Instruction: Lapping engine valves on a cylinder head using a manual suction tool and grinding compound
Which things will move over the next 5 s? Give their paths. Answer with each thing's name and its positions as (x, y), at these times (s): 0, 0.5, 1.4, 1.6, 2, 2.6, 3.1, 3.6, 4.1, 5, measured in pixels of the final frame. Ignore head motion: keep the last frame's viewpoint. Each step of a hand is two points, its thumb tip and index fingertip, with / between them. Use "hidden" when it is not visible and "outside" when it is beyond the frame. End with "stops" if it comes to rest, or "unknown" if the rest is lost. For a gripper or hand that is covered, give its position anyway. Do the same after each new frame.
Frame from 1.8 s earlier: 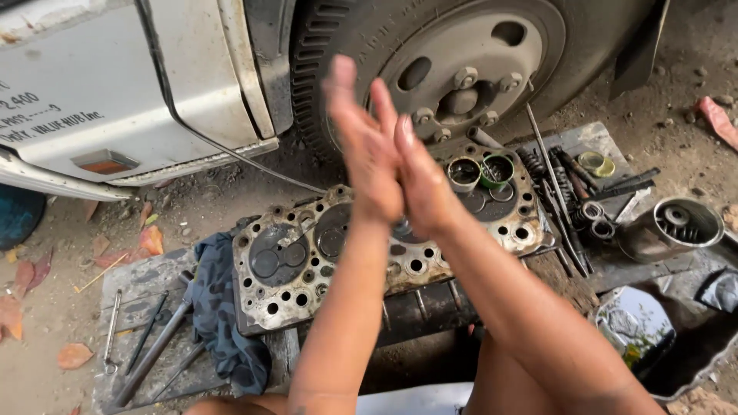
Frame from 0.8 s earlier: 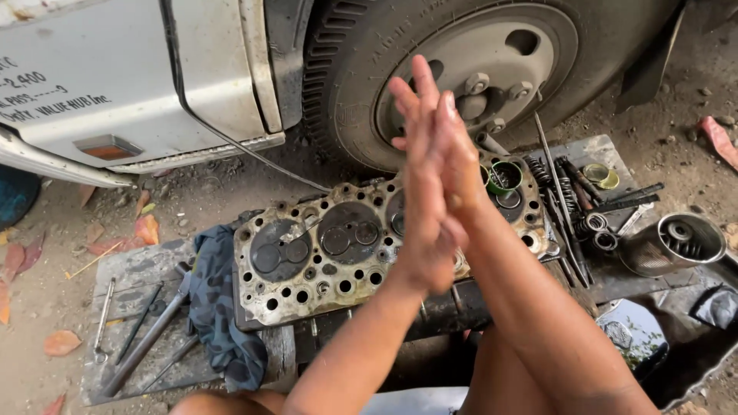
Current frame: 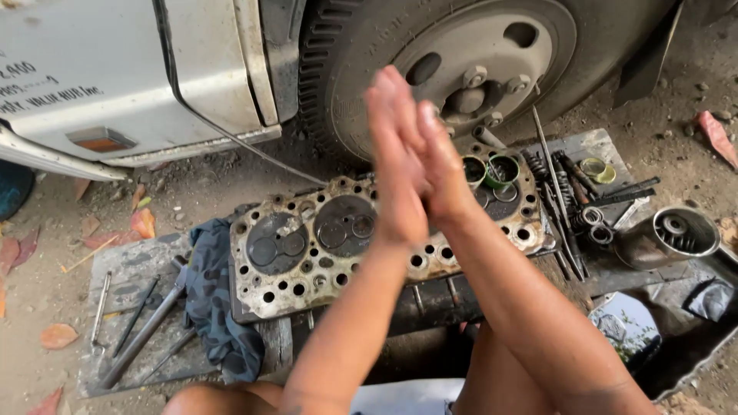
wooden valve lapping stick with suction cup: (422, 194) (401, 184) (402, 183) (402, 183) (414, 180) (412, 190) (417, 185) (411, 185) (404, 186) hidden
left hand: (413, 151)/(399, 81) (375, 114)/(353, 55) (425, 200)/(416, 115) (363, 101)/(344, 45) (390, 123)/(371, 57) (374, 118)/(359, 57) (386, 119)/(367, 55) (430, 206)/(413, 118) (393, 117)/(369, 61) (436, 179)/(400, 89)
right hand: (426, 109)/(391, 75) (418, 118)/(380, 88) (427, 111)/(404, 75) (417, 120)/(386, 88) (420, 116)/(388, 83) (414, 127)/(381, 90) (424, 119)/(391, 87) (429, 113)/(400, 77) (420, 121)/(372, 108) (433, 117)/(404, 75)

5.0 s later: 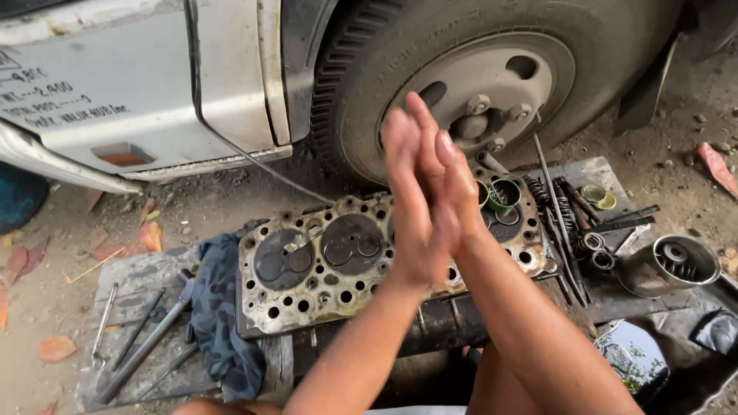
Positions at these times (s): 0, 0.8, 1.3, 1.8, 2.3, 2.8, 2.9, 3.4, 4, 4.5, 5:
wooden valve lapping stick with suction cup: hidden hidden (432, 192) (405, 207) (407, 202) (410, 196) (410, 195) (409, 196) (408, 197) hidden hidden
left hand: (444, 193)/(411, 110) (433, 209)/(412, 132) (418, 152)/(407, 87) (389, 145)/(382, 87) (424, 179)/(406, 103) (428, 187)/(413, 109) (395, 134)/(369, 77) (432, 200)/(411, 119) (387, 136)/(372, 81) (445, 186)/(417, 112) (429, 185)/(413, 115)
right hand: (440, 136)/(413, 98) (435, 143)/(403, 113) (435, 132)/(400, 105) (413, 134)/(390, 101) (435, 129)/(400, 106) (430, 129)/(402, 100) (420, 134)/(388, 107) (431, 139)/(404, 103) (422, 143)/(386, 117) (428, 128)/(412, 99) (427, 138)/(402, 108)

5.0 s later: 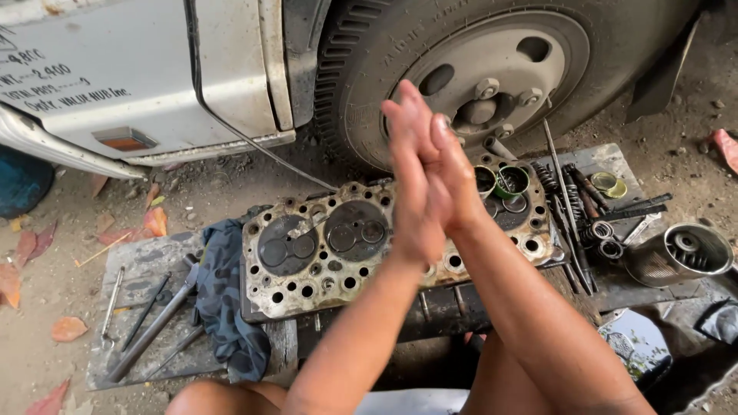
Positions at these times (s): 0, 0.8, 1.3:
left hand: (434, 172)/(418, 97) (422, 141)/(394, 79) (408, 118)/(381, 62)

